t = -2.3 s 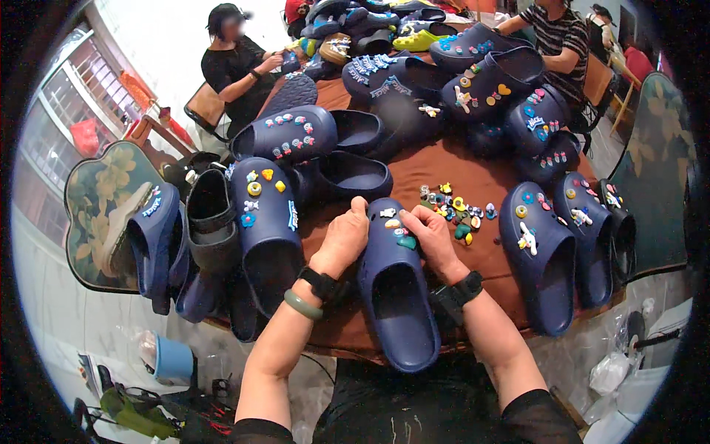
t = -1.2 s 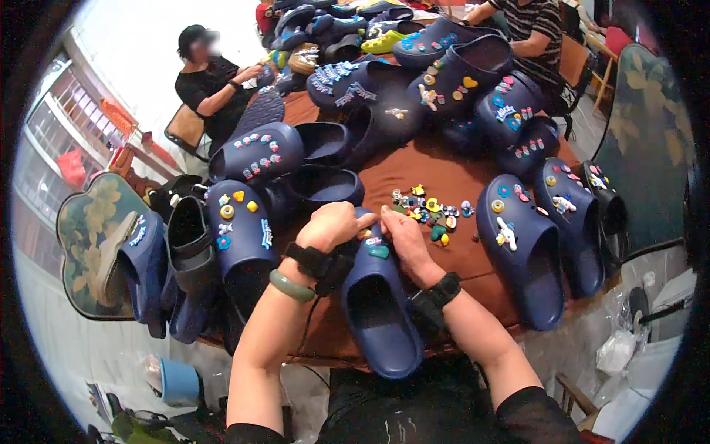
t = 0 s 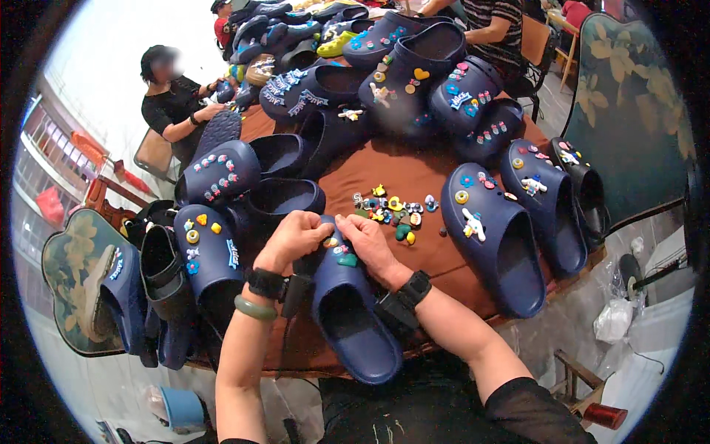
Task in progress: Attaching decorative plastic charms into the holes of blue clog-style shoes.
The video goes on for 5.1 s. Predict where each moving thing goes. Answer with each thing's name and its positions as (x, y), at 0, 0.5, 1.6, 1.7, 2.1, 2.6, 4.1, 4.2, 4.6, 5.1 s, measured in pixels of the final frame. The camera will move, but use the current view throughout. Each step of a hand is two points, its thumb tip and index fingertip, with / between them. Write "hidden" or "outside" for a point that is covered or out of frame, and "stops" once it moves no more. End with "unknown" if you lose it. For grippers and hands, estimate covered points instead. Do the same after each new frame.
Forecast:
navy blue clog: (349, 302) (358, 317) (357, 319) (357, 320) (356, 320) (351, 319) (357, 325) stops
orange pastel charm: (331, 242) (344, 256) hidden hidden hidden hidden hidden hidden hidden hidden
handful of small plastic charms: hidden hidden hidden hidden hidden (299, 265) hidden hidden (342, 245) (380, 224)
left hand: (328, 245)/(324, 240) (339, 238)/(331, 254) (345, 249)/(323, 261) (346, 259)/(325, 262) (344, 262)/(319, 270) (300, 248)/(314, 254) (346, 277)/(334, 284) (336, 274)/(327, 284) (359, 217)/(359, 235) (379, 221)/(378, 218)
right hand: (338, 217)/(343, 238) (343, 222)/(339, 223) (339, 220)/(333, 225) (339, 221)/(334, 225) (337, 223)/(333, 227) (340, 222)/(335, 228) (337, 223)/(333, 230) (339, 220)/(334, 227) (403, 176)/(394, 178) (394, 209)/(392, 201)

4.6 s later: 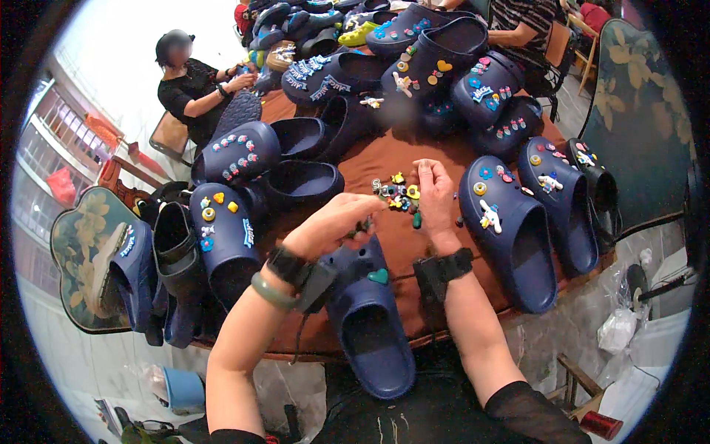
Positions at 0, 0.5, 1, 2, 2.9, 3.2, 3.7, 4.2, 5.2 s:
navy blue clog: (369, 311) (369, 311) (369, 315) (385, 305) (382, 295) (385, 294) (383, 296) stops
yellow heart charm: hidden hidden hidden (413, 177) (330, 298) (351, 297) (350, 311) (354, 305) (351, 303)
handful of small plastic charms: (361, 228) (398, 210) hidden hidden hidden hidden hidden hidden hidden
left hand: (379, 201)/(378, 219) (397, 207)/(396, 205) (394, 290)/(361, 270) (379, 210)/(375, 219) (327, 298)/(339, 289) (348, 299)/(359, 294) (351, 311)/(353, 309) (348, 301)/(350, 306) (371, 328)/(347, 300)
right hand: (422, 164)/(413, 165) (412, 198)/(410, 189) (419, 195)/(418, 188) (420, 176)/(417, 173) (366, 231)/(364, 226) (367, 221)/(367, 216) (360, 227)/(363, 220) stops

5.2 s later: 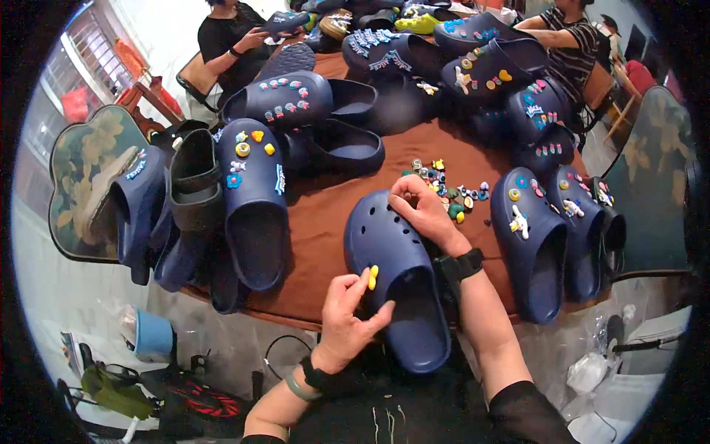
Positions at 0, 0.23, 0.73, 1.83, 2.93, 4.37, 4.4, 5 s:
yellow heart charm: (373, 276) (363, 263) (375, 258) (369, 263) stops
lavender heart charm: hidden hidden hidden hidden (388, 207) (352, 241) (353, 241) (360, 242)
left hand: (386, 306)/(369, 273) (370, 290)/(358, 260) (379, 282)/(372, 268) (365, 277)/(362, 252) (392, 214)/(398, 207) (354, 238)/(360, 238) (356, 237)/(360, 237) (362, 238)/(350, 220)
right hand: (390, 201)/(394, 197) (388, 200)/(394, 196) (391, 199)/(396, 195) (475, 197)/(477, 192) (402, 211)/(398, 205) (390, 218)/(389, 213) stops

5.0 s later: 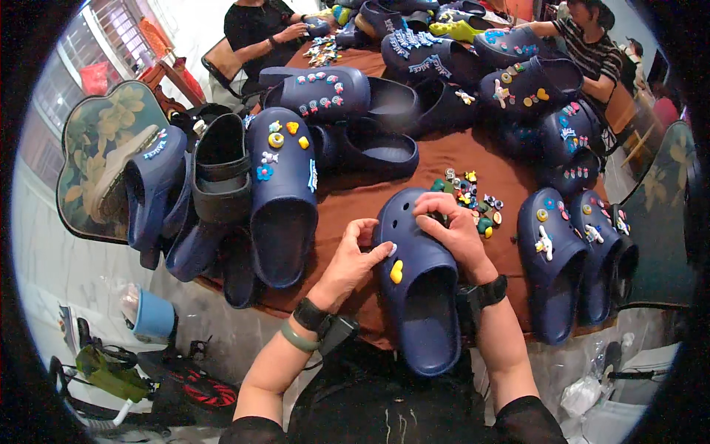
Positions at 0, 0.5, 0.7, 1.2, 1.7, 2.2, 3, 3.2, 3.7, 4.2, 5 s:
lavender heart charm: (392, 249) (407, 245) (408, 249) (396, 246) stops
small white square charm: hidden hidden hidden hidden (445, 208) (422, 206) (393, 221) (396, 222) (396, 224) (391, 219) (391, 219)
left hand: (390, 243)/(378, 223) (382, 244)/(379, 223) (380, 243)/(375, 223) (373, 235)/(374, 222) (394, 214)/(398, 205) (417, 208)/(423, 201) (390, 222)/(384, 215) (393, 222)/(387, 216) (397, 227)/(393, 213) (417, 196)/(417, 197) (449, 242)/(443, 239)
right hand: (419, 222)/(418, 217) (416, 219)/(416, 214) (451, 201)/(452, 199) (466, 223)/(472, 214) (448, 209)/(447, 204) (438, 207)/(432, 204) (428, 214)/(426, 208) (428, 215)/(426, 207) (431, 210)/(430, 203) (433, 209)/(431, 203) (439, 201)/(437, 199)

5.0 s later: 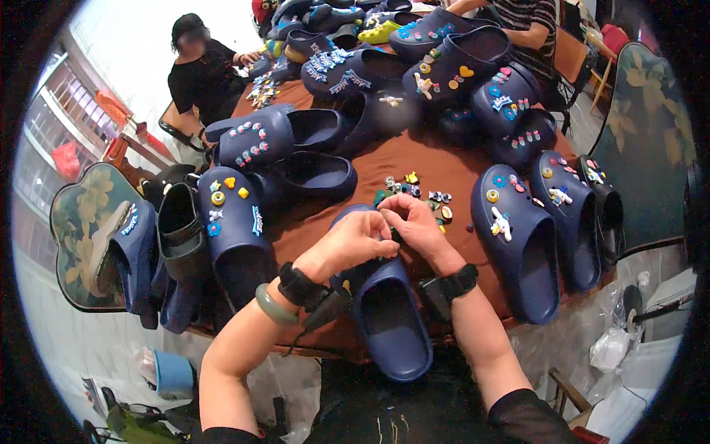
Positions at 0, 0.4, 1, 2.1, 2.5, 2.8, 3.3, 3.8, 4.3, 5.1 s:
navy blue clog: (383, 292) (384, 292) (370, 296) (359, 296) (359, 296) (359, 296) (359, 296) (360, 296) (360, 295) (360, 309)
small white figure charm: hidden hidden hidden (397, 206) (363, 228) (351, 227) (352, 229) (353, 230) (354, 230) (356, 244)
left hand: (398, 249)/(391, 247) (398, 266)/(395, 249) (377, 274)/(374, 266) (340, 246)/(347, 232) (362, 235)/(363, 223) (347, 224)/(350, 224) (352, 226)/(343, 218) (355, 228)/(342, 218) (356, 226)/(348, 211) (359, 242)/(357, 228)
right hand: (383, 210)/(382, 209) (384, 211)/(382, 209) (384, 213)/(385, 209) (400, 214)/(397, 208) (367, 229)/(365, 228) (379, 214)/(378, 216) (406, 195)/(404, 197) (401, 233)/(409, 226) (400, 236)/(407, 220) (393, 227)/(399, 216)

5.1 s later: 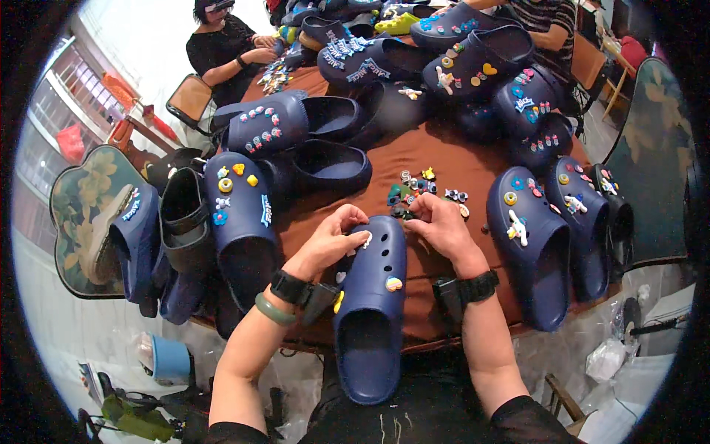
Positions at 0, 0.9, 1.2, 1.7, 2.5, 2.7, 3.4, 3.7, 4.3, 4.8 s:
navy blue clog: (369, 309) (370, 309) (372, 308) (370, 309) (371, 306) (368, 290) stops
round pink and white charm: hidden (393, 236) (395, 238) (391, 238) (389, 234) (376, 216) stops
left hand: (371, 238)/(368, 224) (390, 237)/(374, 223) (391, 238)/(377, 220) (390, 239)/(378, 221) (387, 234)/(368, 213) (375, 215)/(365, 197) (373, 237)/(376, 229) (369, 238)/(374, 229) (370, 261)/(372, 247) (380, 239)/(368, 241)
right hand: (406, 224)/(412, 213) (403, 236)/(404, 234) (420, 210)/(420, 209) (414, 221)/(415, 216) (411, 225)/(412, 213) (410, 220)/(413, 206) (392, 223)/(394, 214) (391, 224)/(391, 219) (395, 241)/(390, 235) (446, 188)/(443, 186)

